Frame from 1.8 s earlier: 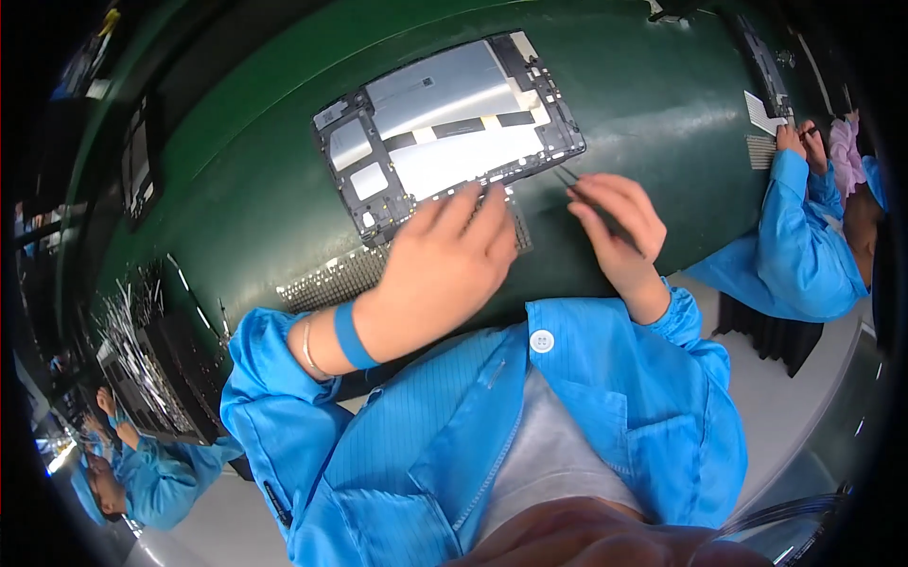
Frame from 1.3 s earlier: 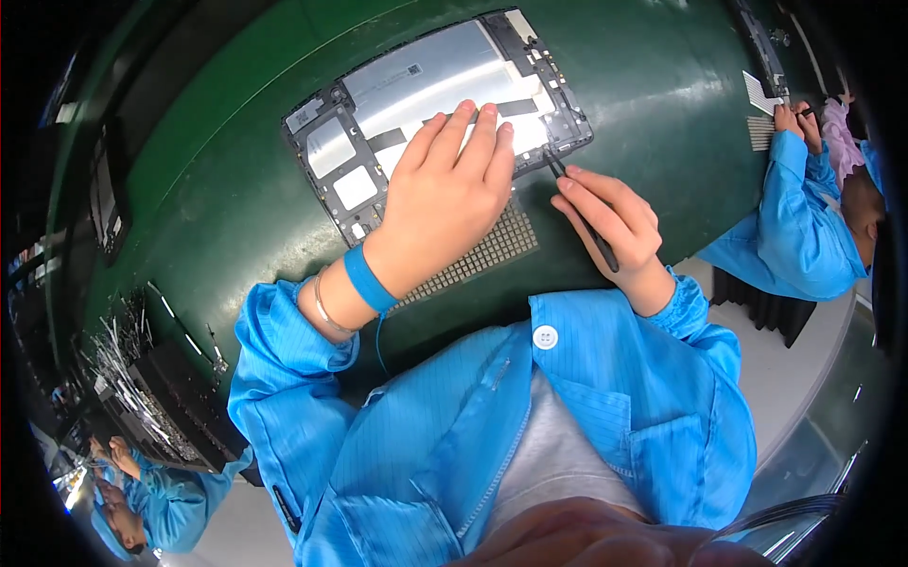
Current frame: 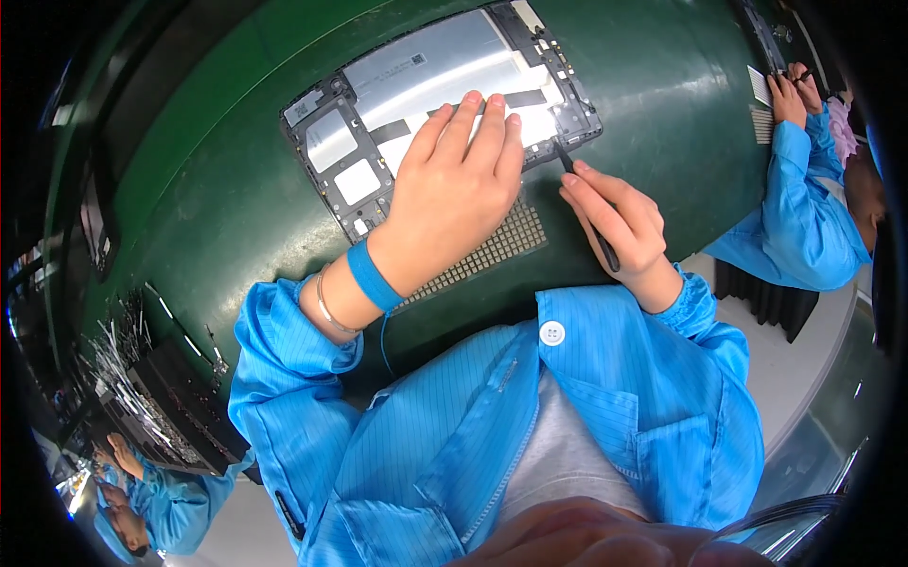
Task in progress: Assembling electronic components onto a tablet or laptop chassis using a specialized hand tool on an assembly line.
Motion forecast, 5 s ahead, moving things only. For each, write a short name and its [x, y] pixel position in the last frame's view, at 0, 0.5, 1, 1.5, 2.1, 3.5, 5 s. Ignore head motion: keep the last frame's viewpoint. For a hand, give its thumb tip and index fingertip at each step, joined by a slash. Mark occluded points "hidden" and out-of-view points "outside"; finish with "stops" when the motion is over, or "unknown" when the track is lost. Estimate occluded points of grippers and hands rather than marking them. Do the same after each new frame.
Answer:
black tweezers: [587, 207] [595, 203] [634, 172] [626, 197] [673, 153] [614, 178] [617, 172]
left hand: [501, 164]/[507, 124] [501, 161]/[507, 124] [515, 157]/[535, 123] [530, 183]/[538, 161] [528, 229]/[528, 213] [531, 250]/[530, 228] [501, 134]/[515, 143]
right hand: [571, 201]/[572, 177] [572, 194]/[576, 175] [619, 176]/[613, 146] [605, 206]/[605, 177] [692, 181]/[653, 118] [620, 221]/[595, 182] [578, 191]/[585, 157]

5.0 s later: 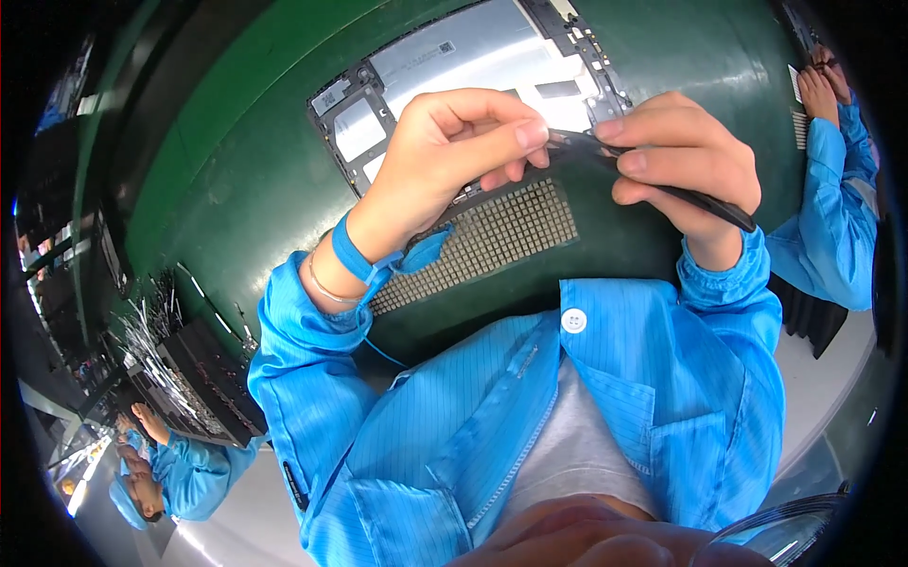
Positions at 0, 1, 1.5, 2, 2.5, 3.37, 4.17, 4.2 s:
black tweezers: [654, 177] [667, 161] [674, 157] [677, 151] [675, 149] [657, 103] [673, 143] [671, 145]
left hand: [533, 128]/[548, 137] [540, 130]/[555, 135] [545, 139]/[557, 138] [549, 153]/[563, 145] [548, 158]/[559, 158] [555, 188]/[585, 159] [554, 187]/[582, 148] [555, 187]/[583, 149]
right hand: [612, 193]/[620, 160] [622, 178]/[638, 139] [635, 173]/[645, 136] [645, 166]/[651, 133] [643, 165]/[648, 135] [645, 116]/[637, 109] [640, 150]/[636, 133] [640, 160]/[637, 140]

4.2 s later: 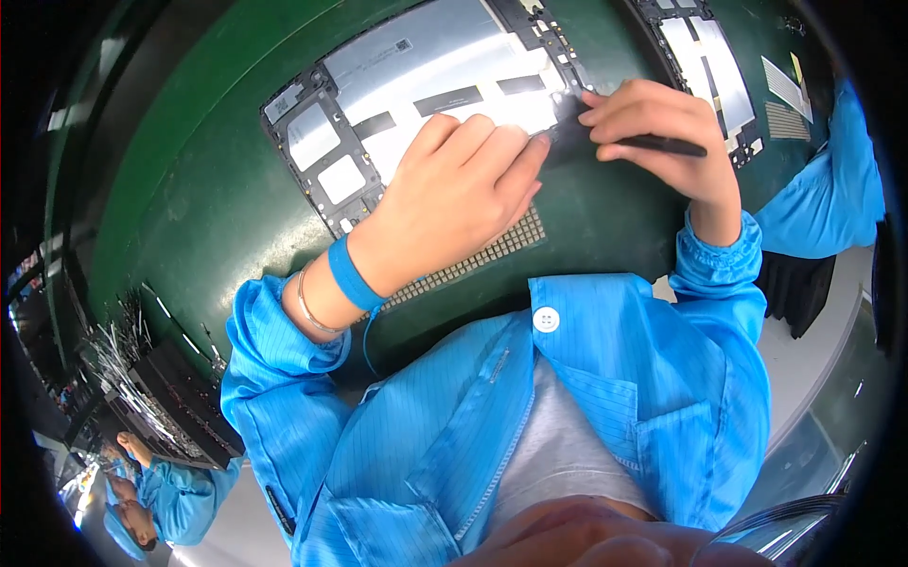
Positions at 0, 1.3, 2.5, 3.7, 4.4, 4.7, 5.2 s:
black tweezers: [638, 139] [645, 150] [578, 172] [604, 130] [598, 100] [597, 101] [607, 135]
right hand: [606, 155]/[603, 135] [597, 147]/[603, 129] [561, 186]/[551, 170] [586, 138]/[574, 123] [577, 113]/[564, 101] [578, 115]/[565, 102] [583, 152]/[572, 132]

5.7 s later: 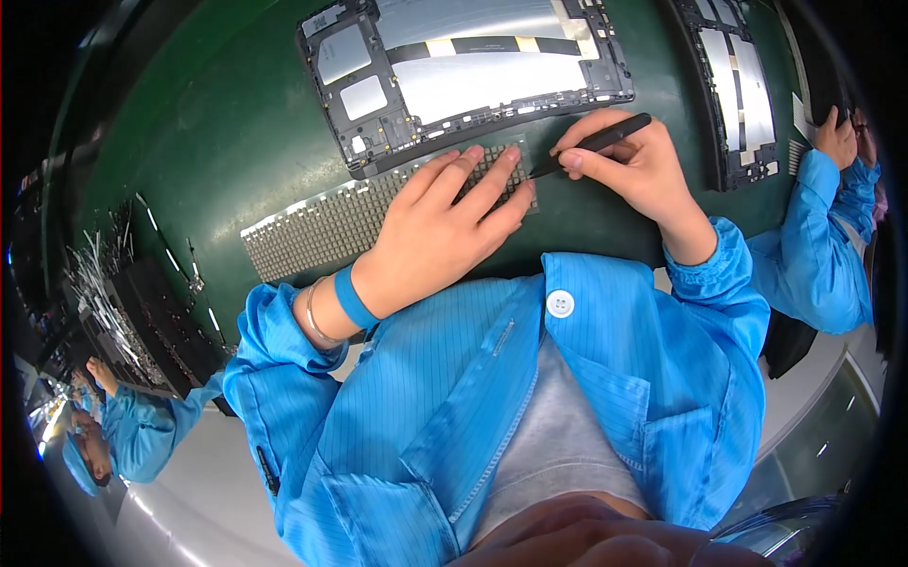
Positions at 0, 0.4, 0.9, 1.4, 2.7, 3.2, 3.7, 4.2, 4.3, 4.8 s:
black tweezers: [589, 146] [593, 147] [552, 88] [552, 94] [583, 144] [588, 159] [525, 77] [528, 80] [530, 82] [546, 152]
right hand: [567, 161]/[563, 149] [570, 165]/[566, 154] [526, 101]/[519, 88] [527, 104]/[517, 92] [560, 160]/[557, 151] [564, 175]/[562, 164] [501, 94]/[492, 83] [506, 96]/[497, 84] [506, 99]/[496, 84] [504, 149]/[490, 127]

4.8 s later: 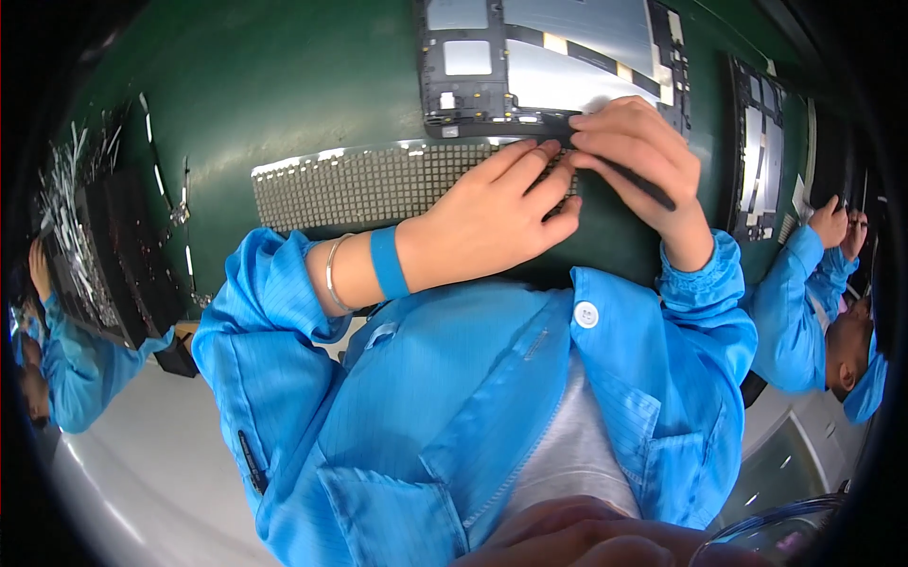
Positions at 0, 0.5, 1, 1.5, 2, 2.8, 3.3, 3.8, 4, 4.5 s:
black and silver tablet chassis: [556, 58] [556, 58] [556, 58] [556, 58] [556, 58] [556, 58] [556, 58] [556, 58] [557, 31] outside
black tweezers: [621, 170] [636, 182] [631, 183] [638, 188] outside outside outside outside outside hidden
right hand: [579, 155]/[582, 132] [615, 192]/[612, 176] [610, 194]/[607, 180] [615, 200]/[613, 187] outside outside outside outside [596, 4]/outside outside

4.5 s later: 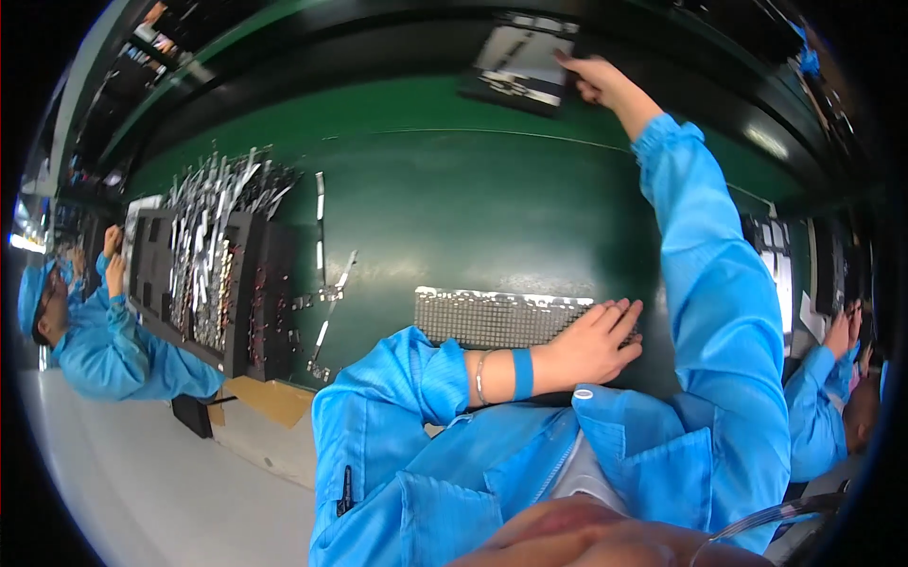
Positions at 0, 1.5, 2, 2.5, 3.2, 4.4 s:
black and silver tablet chassis: [522, 64] [537, 80] stops
black and silver tablet chassis: [773, 276] [613, 225] [602, 228] stops
black tweezers: hidden hidden [671, 320] [669, 323] [673, 330] [646, 262]
right hand: [554, 56]/[566, 75] [658, 181]/[655, 159] [658, 325]/[661, 313] [654, 327]/[655, 322] [655, 338]/[656, 327] [630, 267]/[631, 252]

